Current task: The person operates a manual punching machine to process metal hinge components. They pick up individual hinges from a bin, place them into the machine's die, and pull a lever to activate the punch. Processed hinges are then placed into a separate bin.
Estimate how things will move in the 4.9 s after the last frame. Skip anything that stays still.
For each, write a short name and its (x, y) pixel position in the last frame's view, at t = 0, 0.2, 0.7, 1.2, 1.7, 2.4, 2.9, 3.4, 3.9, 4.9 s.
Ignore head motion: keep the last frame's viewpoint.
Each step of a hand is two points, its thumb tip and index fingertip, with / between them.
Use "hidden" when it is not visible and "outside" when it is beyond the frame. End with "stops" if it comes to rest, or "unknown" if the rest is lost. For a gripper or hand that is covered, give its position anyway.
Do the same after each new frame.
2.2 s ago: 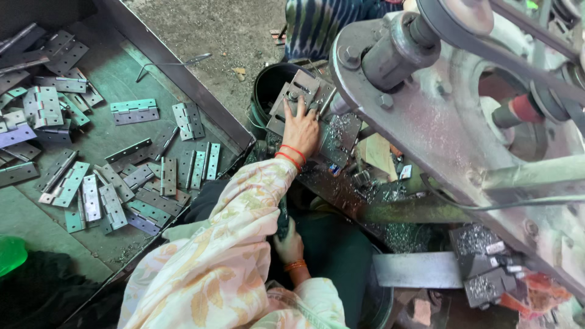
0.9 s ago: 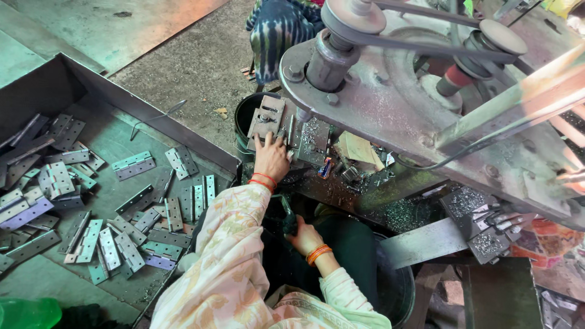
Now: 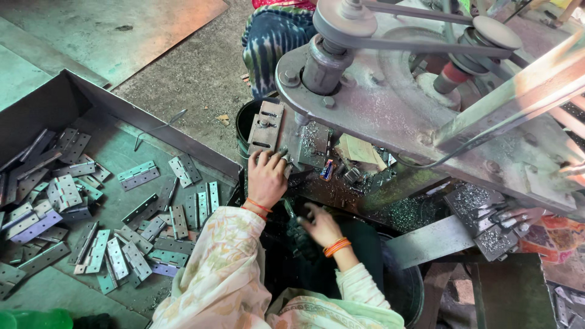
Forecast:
black-gripped machine lever: (298, 232) (296, 231) (296, 231) (287, 238) (289, 234) (286, 239) (288, 235) (284, 238) (286, 235) (289, 227)
steel butt hinge: (289, 157) (303, 169) (291, 151) (285, 141) (284, 138) (286, 132) (289, 127) (286, 123) (287, 121) hidden
left hand: (281, 172)/(284, 159) (289, 168)/(287, 156) (287, 168)/(282, 154) (284, 163)/(282, 159) (281, 156)/(280, 149) (283, 147)/(281, 141) (284, 151)/(282, 141) (284, 147)/(282, 140) (285, 149)/(283, 146) (201, 216)/(195, 209)
right hand: (299, 221)/(308, 205) (313, 186)/(319, 171) (298, 177)/(297, 166) (283, 250)/(294, 226) (287, 251)/(296, 227) (284, 255)/(294, 231) (284, 248)/(293, 225) (281, 253)/(289, 231) (283, 250)/(291, 229) (286, 238)/(294, 221)

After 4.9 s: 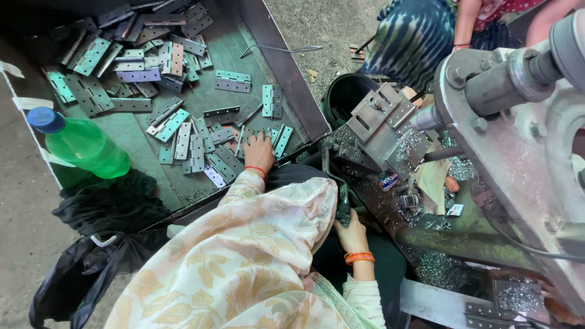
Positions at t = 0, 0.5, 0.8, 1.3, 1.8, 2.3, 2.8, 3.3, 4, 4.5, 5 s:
black-gripped machine lever: (344, 211) (343, 210) (344, 210) (347, 214) (339, 216) (331, 217) (330, 216) (334, 216) (335, 214) (332, 217) (339, 213)
steel butt hinge: (267, 140) (262, 136) (273, 123) (404, 153) (410, 132) (410, 126) (411, 115) (410, 119) (410, 116) (413, 116) (402, 126)
left hand: (268, 151)/(266, 141) (259, 145)/(260, 131) (271, 129)/(266, 112) (384, 160)/(387, 149) (384, 155)/(379, 149) (385, 151)/(387, 139) (381, 148)/(379, 141) (383, 147)/(383, 138) (382, 141)/(381, 136) (385, 139)/(386, 132) (379, 149)/(378, 143)
right hand: (334, 219)/(347, 208) (335, 219)/(349, 207) (336, 217)/(350, 205) (339, 220)/(353, 210) (330, 226)/(347, 215) (323, 226)/(341, 213) (320, 223)/(340, 209) (325, 225)/(343, 210) (325, 226)/(341, 211) (322, 223)/(339, 210) (329, 222)/(344, 208)

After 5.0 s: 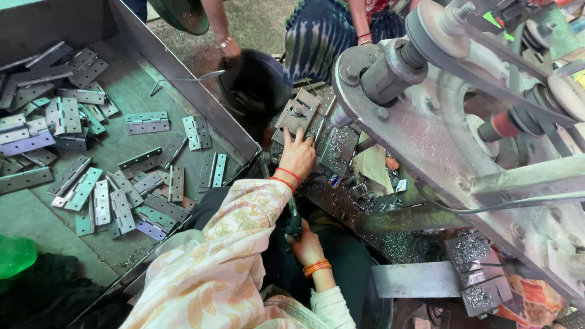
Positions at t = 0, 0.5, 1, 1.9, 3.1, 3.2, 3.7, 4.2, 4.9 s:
black-gripped machine lever: (294, 226) (303, 233) (303, 233) (290, 233) (285, 236) (285, 236) (289, 234) (290, 230) (288, 235)
steel butt hinge: (319, 130) (322, 135) (320, 135) (305, 135) stops
left hand: (310, 155)/(309, 149) (312, 156)/(315, 145) (310, 159)/(310, 146) (295, 156)/(298, 143) (293, 157)/(296, 143) (294, 157)/(295, 143) (293, 157)/(297, 143) (297, 157)/(301, 140) (298, 154)/(297, 143)
right hand: (287, 237)/(298, 218) (299, 253)/(314, 229) (293, 266)/(313, 246) (282, 259)/(291, 242) (275, 263)/(284, 249) (275, 264)/(284, 249) (282, 267)/(291, 249) (284, 265)/(291, 248) (277, 262)/(290, 248)

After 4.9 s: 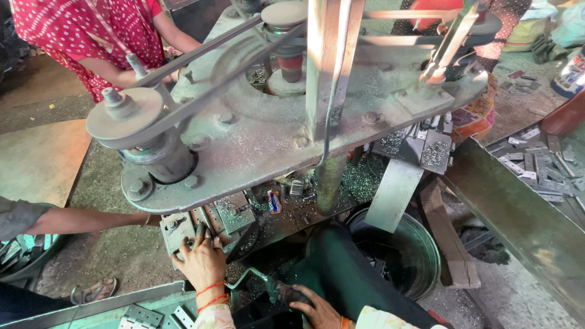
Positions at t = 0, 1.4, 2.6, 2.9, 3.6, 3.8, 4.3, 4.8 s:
black-gripped machine lever: (283, 292) (283, 290) (280, 290) (281, 291) (280, 287) (277, 284) (298, 284) (300, 282)
steel butt hinge: (206, 223) (203, 221) (202, 222) (202, 221) (205, 219) (203, 212) (212, 205) (214, 202)
left hand: (216, 239)/(207, 232) (216, 238)/(207, 229) (213, 240)/(202, 231) (214, 240)/(203, 229) (218, 235)/(205, 226) (218, 229)/(204, 220) (215, 218)/(208, 209) (215, 212)/(210, 204)
right hand: (301, 316)/(292, 302) (306, 317)/(292, 301) (304, 318)/(290, 302) (304, 318)/(289, 302) (301, 322)/(289, 293) (295, 311)/(289, 276) (308, 303)/(310, 275) (308, 301)/(314, 274)

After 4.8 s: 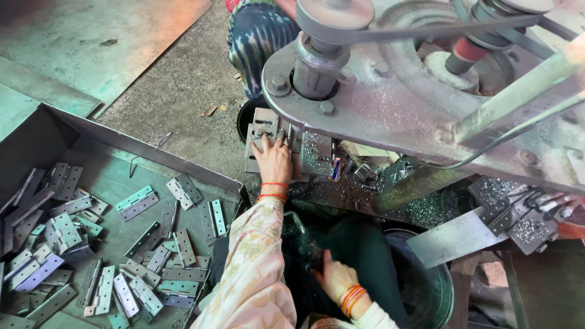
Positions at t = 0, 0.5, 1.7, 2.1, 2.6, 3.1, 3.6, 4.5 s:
black-gripped machine lever: (314, 253) (312, 243) (312, 241) (313, 243) (312, 239) (310, 238) (310, 238) (303, 243)
steel butt hinge: (290, 140) (290, 130) (291, 134) (288, 131) (286, 157) (288, 159) (294, 156) (286, 141)
left hand: (286, 149)/(284, 140) (290, 153)/(285, 140) (290, 169)/(286, 164) (289, 147)/(285, 135) (285, 177)/(282, 159) (283, 161)/(279, 153) (274, 152)/(261, 133) (289, 163)/(283, 150)
right hand: (313, 273)/(329, 255) (317, 267)/(330, 252) (315, 260)/(330, 247) (314, 259)/(330, 247) (313, 258)/(329, 244) (325, 204)/(330, 189) (309, 172)/(310, 162) (301, 256)/(308, 227)

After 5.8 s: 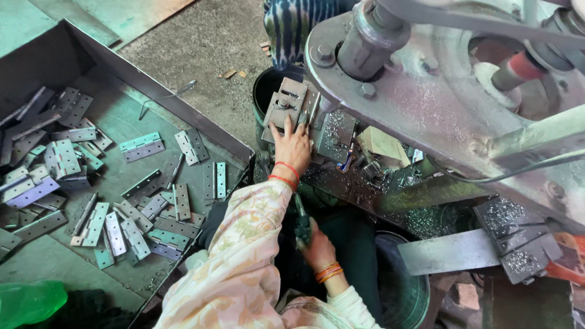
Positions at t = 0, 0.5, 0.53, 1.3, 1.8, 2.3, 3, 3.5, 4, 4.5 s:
steel butt hinge: (216, 180) (216, 180) (216, 180) (216, 180) (224, 159) (303, 143) (309, 110) (312, 106) (310, 106) (313, 111)
left hand: (308, 140)/(304, 126) (312, 135)/(307, 124) (309, 136)/(304, 124) (213, 187)/(199, 171) (219, 167)/(197, 147) (301, 157)/(294, 144) (304, 143)/(299, 137) (301, 141)/(302, 132) (301, 137)/(302, 126) (303, 130)/(304, 119)
right hand: (298, 240)/(311, 216) (293, 242)/(307, 221) (295, 242)/(307, 221) (310, 246)/(298, 235) (312, 247)/(301, 234) (310, 247)/(309, 233) (297, 240)/(310, 209) (300, 237)/(312, 212) (292, 242)/(305, 218) (288, 240)/(302, 220)

